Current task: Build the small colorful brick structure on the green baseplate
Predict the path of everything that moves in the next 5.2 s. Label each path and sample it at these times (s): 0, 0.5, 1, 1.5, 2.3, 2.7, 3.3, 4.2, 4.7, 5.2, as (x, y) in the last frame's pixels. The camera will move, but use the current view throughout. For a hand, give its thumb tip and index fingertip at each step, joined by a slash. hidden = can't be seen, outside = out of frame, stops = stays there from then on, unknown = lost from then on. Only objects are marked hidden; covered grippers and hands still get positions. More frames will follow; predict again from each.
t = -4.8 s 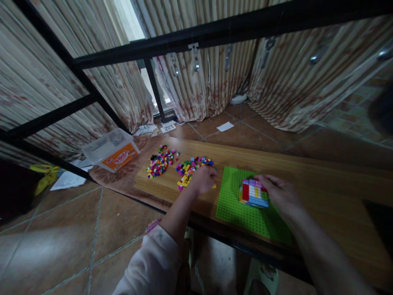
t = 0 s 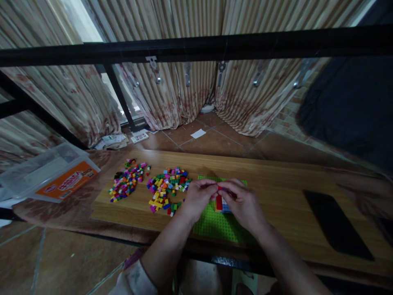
small red brick: hidden hidden hidden hidden hidden hidden hidden (186, 196) (209, 190) (219, 190)
left hand: (220, 187)/(220, 187) (212, 186)/(219, 189) (216, 186)/(222, 190) (217, 186)/(221, 192) (194, 182)/(200, 184) (163, 208)/(169, 206) (170, 215)/(173, 215) (190, 200)/(190, 200) (208, 193)/(214, 190) (217, 193)/(223, 190)
right hand: (221, 191)/(215, 188) (221, 190)/(217, 189) (222, 188)/(217, 186) (220, 186)/(217, 187) (237, 176)/(235, 176) (249, 176)/(247, 177) (241, 177)/(240, 178) (235, 177)/(234, 177) (238, 178)/(236, 178) (235, 181)/(231, 181)

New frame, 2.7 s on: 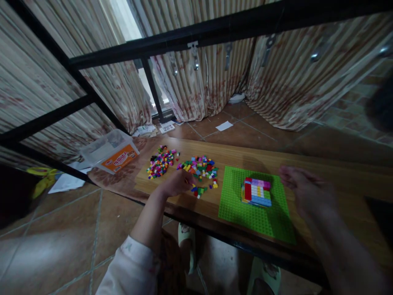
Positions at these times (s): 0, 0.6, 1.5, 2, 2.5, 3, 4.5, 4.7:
small red brick: hidden hidden (214, 180) (237, 177) (248, 179) stops
left hand: (191, 188)/(196, 188) (197, 196)/(199, 196) (217, 185)/(217, 184) (236, 180)/(243, 178) (246, 182)/(253, 179) (247, 181)/(251, 179) (240, 169)/(238, 170) (224, 161)/(222, 161)
right hand: (286, 168)/(284, 169) (276, 169)/(274, 169) (270, 167)/(267, 168) (272, 169)/(270, 169) (268, 172)/(262, 172) (267, 173)/(261, 173) (262, 172)/(260, 171) (272, 168)/(270, 169)

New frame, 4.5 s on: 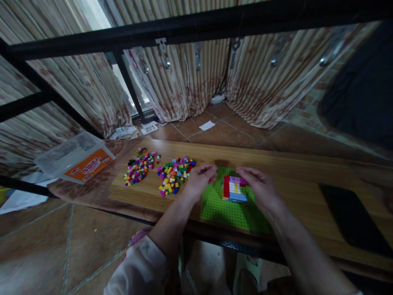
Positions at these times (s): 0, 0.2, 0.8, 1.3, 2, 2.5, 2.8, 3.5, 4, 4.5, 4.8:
small lime green brick: hidden hidden hidden hidden (219, 183) (227, 180) (234, 177) (244, 174) (244, 176) hidden hidden
left hand: (219, 169)/(217, 170) (203, 162)/(202, 162) (177, 197)/(183, 194) (183, 190)/(188, 190) (225, 187)/(221, 184) (198, 185)/(204, 185) (183, 186)/(190, 187) (188, 179)/(191, 178) (187, 174)/(188, 174) (192, 174)/(196, 171) (209, 183)/(216, 177)
right hand: (238, 170)/(237, 170) (247, 166)/(245, 167) (243, 170)/(240, 170) (239, 171)/(236, 170) (221, 183)/(219, 181) (241, 175)/(240, 172) (239, 176)/(238, 172) (242, 175)/(241, 168) (242, 178)/(241, 175) (235, 183)/(229, 182) (228, 184)/(223, 184)

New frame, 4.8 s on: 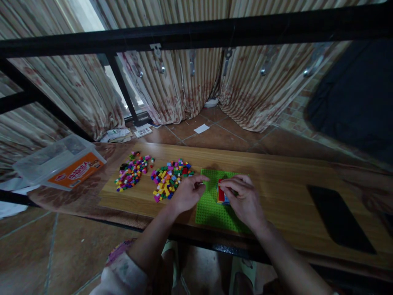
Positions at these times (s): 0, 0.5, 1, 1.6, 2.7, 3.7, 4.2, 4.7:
small lime green brick: hidden hidden hidden (221, 185) (221, 185) (242, 175) (241, 176) (228, 181)
left hand: (204, 187)/(210, 181) (212, 194)/(219, 185) (214, 196)/(221, 185) (215, 197)/(221, 185) (213, 198)/(218, 184) (187, 183)/(189, 188) (179, 185)/(184, 186) (203, 182)/(208, 181)
right hand: (223, 187)/(218, 188) (228, 183)/(226, 182) (229, 186)/(226, 186) (226, 185)/(223, 185) (228, 187)/(221, 185) (245, 176)/(242, 170) (244, 176)/(244, 173) (231, 186)/(227, 184)

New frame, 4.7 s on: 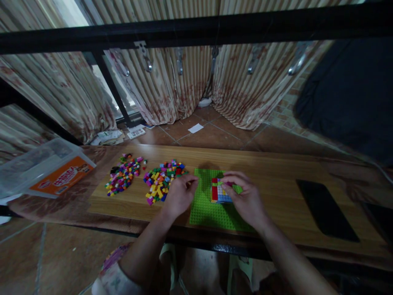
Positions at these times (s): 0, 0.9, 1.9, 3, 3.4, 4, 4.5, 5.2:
small lime green brick: (220, 180) (215, 186) stops
left hand: (196, 182)/(201, 182) (214, 186)/(214, 187) (213, 180)/(212, 185) (209, 180)/(211, 181) (166, 178)/(171, 177) (165, 183)/(169, 180) (166, 179)/(169, 177) (220, 187)/(225, 184)
right hand: (223, 185)/(220, 183) (217, 187)/(217, 186) (229, 176)/(227, 174) (226, 180)/(225, 178) (233, 175)/(231, 174) (232, 175)/(230, 174) (231, 175)/(229, 174) (223, 186)/(221, 180)

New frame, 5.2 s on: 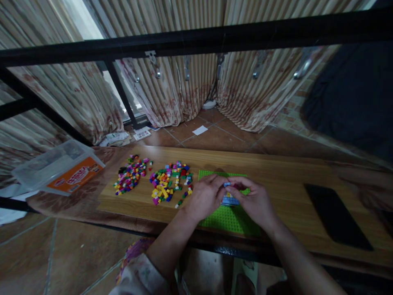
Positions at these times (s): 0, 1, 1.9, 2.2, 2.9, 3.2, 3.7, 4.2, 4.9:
left hand: (225, 189)/(230, 186) (217, 184)/(220, 185) (223, 185)/(222, 188) (223, 185)/(222, 188) (222, 184)/(222, 185) (223, 183)/(222, 186) (225, 185)/(223, 188) (223, 183)/(222, 188) (222, 182)/(222, 186)

